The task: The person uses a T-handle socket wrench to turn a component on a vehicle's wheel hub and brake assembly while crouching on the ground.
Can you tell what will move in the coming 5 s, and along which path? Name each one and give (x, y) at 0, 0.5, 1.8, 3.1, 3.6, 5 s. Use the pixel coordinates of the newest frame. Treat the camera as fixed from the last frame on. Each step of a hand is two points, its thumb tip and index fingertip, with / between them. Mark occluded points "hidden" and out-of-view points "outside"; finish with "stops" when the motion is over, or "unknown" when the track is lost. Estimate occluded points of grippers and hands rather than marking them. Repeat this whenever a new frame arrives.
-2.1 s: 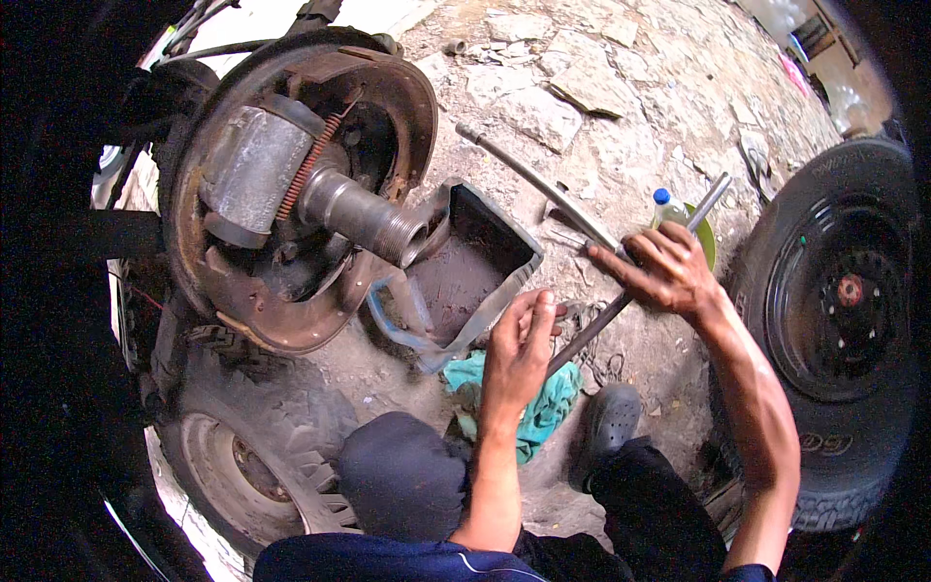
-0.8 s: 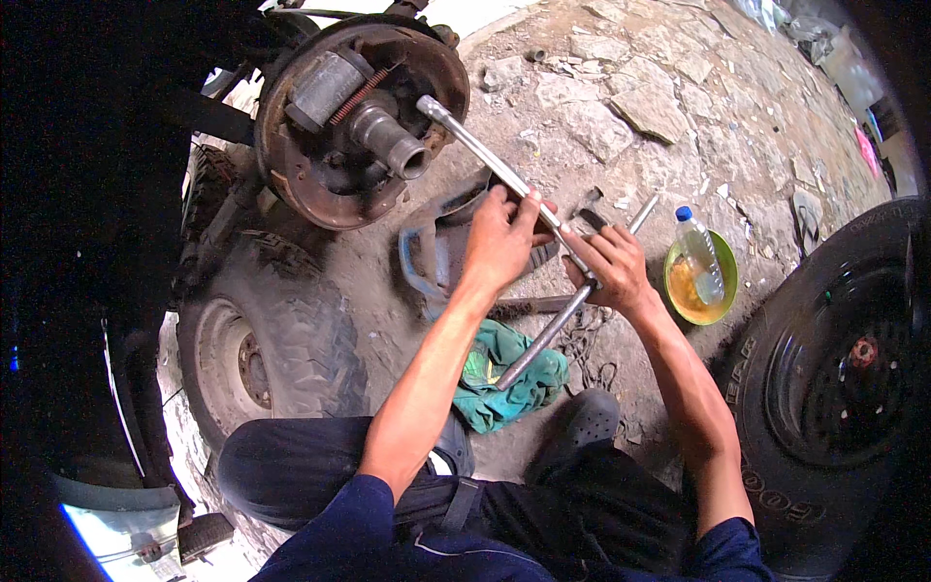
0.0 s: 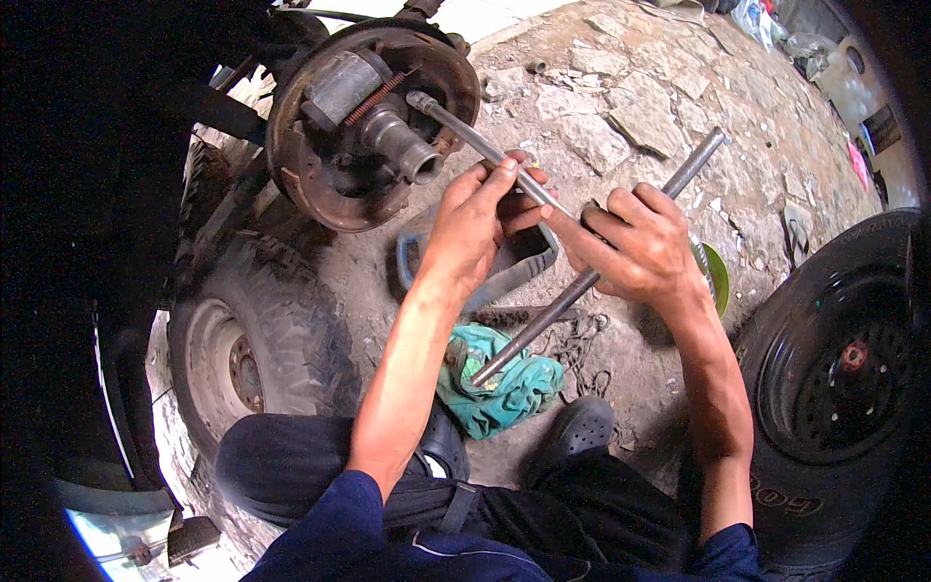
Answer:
steel T-handle socket wrench: (559, 212) (547, 215) (547, 211) (570, 210) (576, 203) (554, 209)
left hand: (509, 160)/(526, 161) (545, 232)/(563, 300) (584, 296)/(578, 253) (625, 265)/(582, 276) (636, 254)/(602, 266) (719, 168)/(685, 160)
right hand: (586, 250)/(562, 211) (579, 248)/(553, 207) (592, 219)/(596, 233) (537, 372)/(541, 320) (668, 171)/(675, 123) (558, 258)/(559, 258)

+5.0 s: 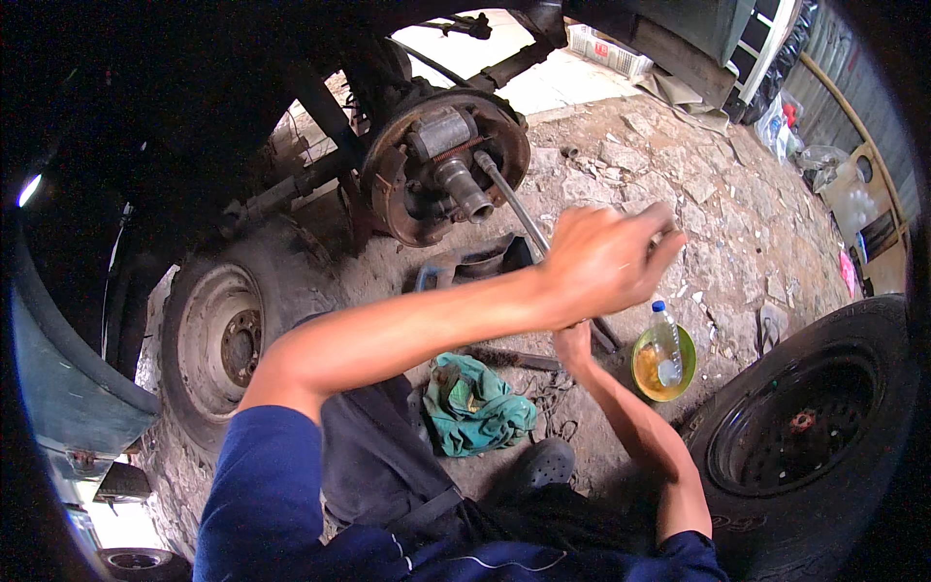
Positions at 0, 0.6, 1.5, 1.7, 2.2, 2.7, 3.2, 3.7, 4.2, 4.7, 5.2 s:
steel T-handle socket wrench: (560, 265) (572, 285) (572, 268) (570, 269) (561, 268) (552, 250) (558, 250) (561, 283) (570, 270) (566, 273) (574, 274)
left hand: (678, 243)/(658, 237) (641, 280)/(609, 264) (607, 310)/(581, 325) (604, 312)/(570, 327) (550, 331)/(522, 362) (674, 257)/(614, 296) (675, 262)/(652, 248) (582, 318)/(551, 328) (601, 304)/(575, 326) (516, 290)/(540, 335) (403, 284)/(494, 290)
right hand: (552, 311)/(552, 312) (485, 334)/(498, 358) (634, 280)/(684, 258) (612, 275)/(651, 240) (609, 273)/(650, 261) (573, 307)/(563, 322) (526, 311)/(515, 339) (492, 337)/(471, 341) (637, 278)/(678, 252) (614, 284)/(654, 266) (612, 286)/(640, 274)

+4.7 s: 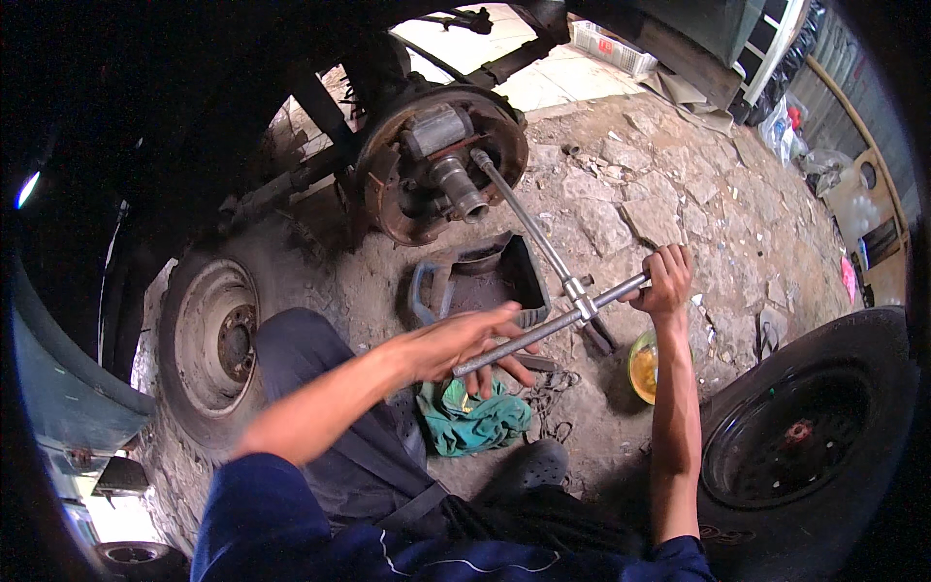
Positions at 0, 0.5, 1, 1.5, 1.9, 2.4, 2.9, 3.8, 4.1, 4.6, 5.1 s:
left hand: (511, 296)/(535, 340) (396, 289)/(487, 298) (728, 199)/(696, 203) (678, 244)/(651, 242) (576, 319)/(554, 337) (585, 314)/(571, 338) (577, 311)/(562, 343) (541, 336)/(508, 370) (547, 346)/(519, 360) (388, 325)/(479, 297) (369, 376)/(453, 337)
right hand: (612, 290)/(653, 272) (611, 292)/(640, 280) (566, 326)/(532, 342) (548, 335)/(495, 355) (525, 339)/(485, 335) (652, 282)/(685, 255) (603, 286)/(646, 257) (603, 273)/(639, 258) (596, 284)/(628, 278) (589, 297)/(627, 284) (584, 295)/(628, 283)

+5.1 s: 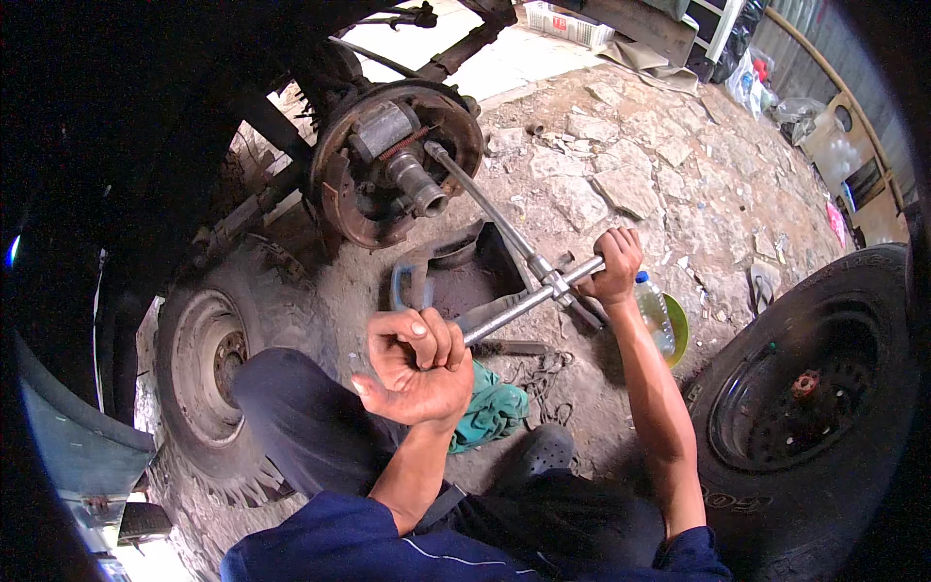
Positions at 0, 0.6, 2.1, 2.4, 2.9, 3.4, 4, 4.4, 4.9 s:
steel T-handle socket wrench: (535, 263) (537, 258) (534, 284) (537, 280) (521, 285) (515, 283) (507, 281) (508, 278) (513, 268)
left hand: (336, 387)/(415, 337) (493, 254)/(498, 257) (511, 390)/(528, 373) (430, 415)/(468, 388) (429, 240)/(458, 254) (486, 249)/(489, 238) (476, 246)/(482, 229) (473, 296)/(502, 304) (452, 345)/(501, 347)
right hand: (559, 273)/(604, 254) (564, 270)/(588, 272) (539, 308)/(540, 288) (530, 311)/(527, 289) (524, 311)/(512, 288) (531, 310)/(512, 290) (523, 311)/(510, 289) (516, 305)/(508, 283) (529, 290)/(521, 273)

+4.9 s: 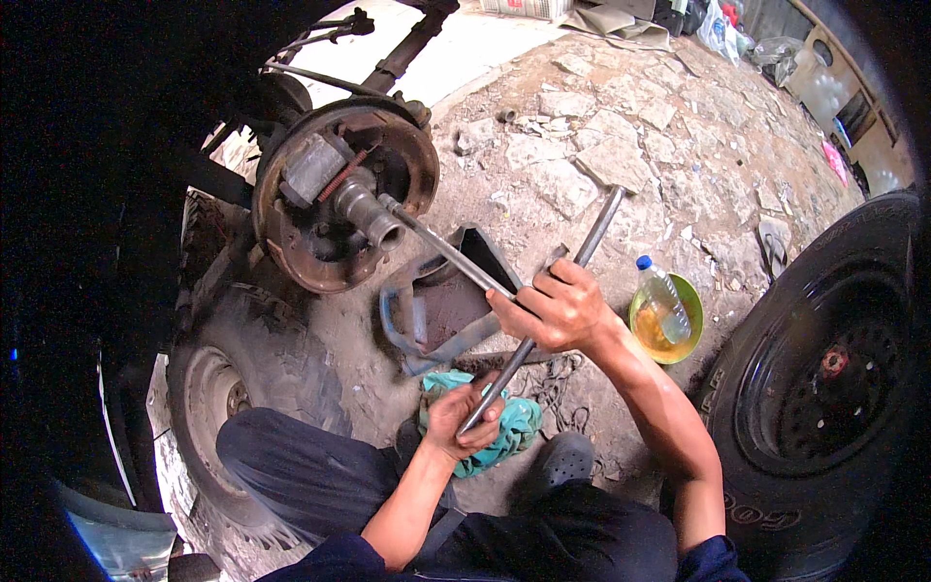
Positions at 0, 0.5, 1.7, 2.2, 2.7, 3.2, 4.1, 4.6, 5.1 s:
steel T-handle socket wrench: (495, 288) (487, 301) (519, 298) (523, 296) (500, 301) (507, 313) (518, 299) (499, 301) (493, 307)
left hand: (443, 379)/(497, 374) (382, 356)/(444, 314) (519, 349)/(521, 374) (477, 333)/(506, 324) (568, 284)/(576, 229) (594, 269)/(580, 248) (578, 304)/(575, 298) (542, 325)/(532, 330) (504, 372)/(479, 353)
right hand: (516, 311)/(502, 295) (501, 318)/(503, 296) (607, 291)/(655, 238) (579, 296)/(589, 273) (529, 343)/(527, 343) (484, 373)/(435, 365) (489, 363)/(437, 356) (610, 269)/(570, 271) (585, 223)/(568, 221)

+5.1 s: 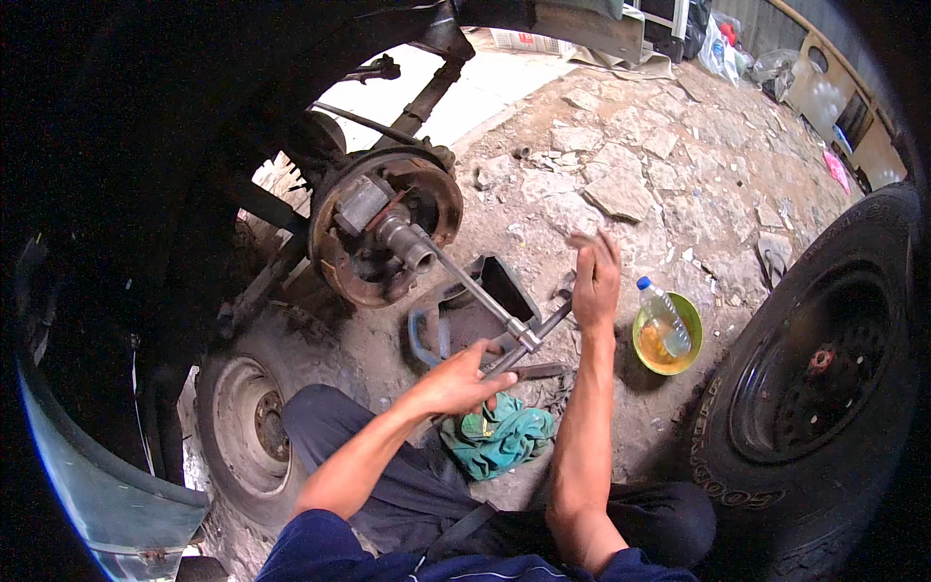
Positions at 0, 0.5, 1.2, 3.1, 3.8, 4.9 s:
steel T-handle socket wrench: (508, 320) (514, 325) (527, 308) (496, 315) (519, 315) (516, 312)
left hand: (517, 373)/(496, 361) (528, 284)/(532, 289) (616, 272)/(594, 251) (617, 291)/(601, 276) (544, 355)/(560, 315) (550, 334)/(559, 318)
right hand: (583, 248)/(570, 247) (568, 309)/(531, 339) (560, 341)/(546, 316) (446, 366)/(460, 361) (512, 351)/(477, 353) (551, 370)/(514, 373)

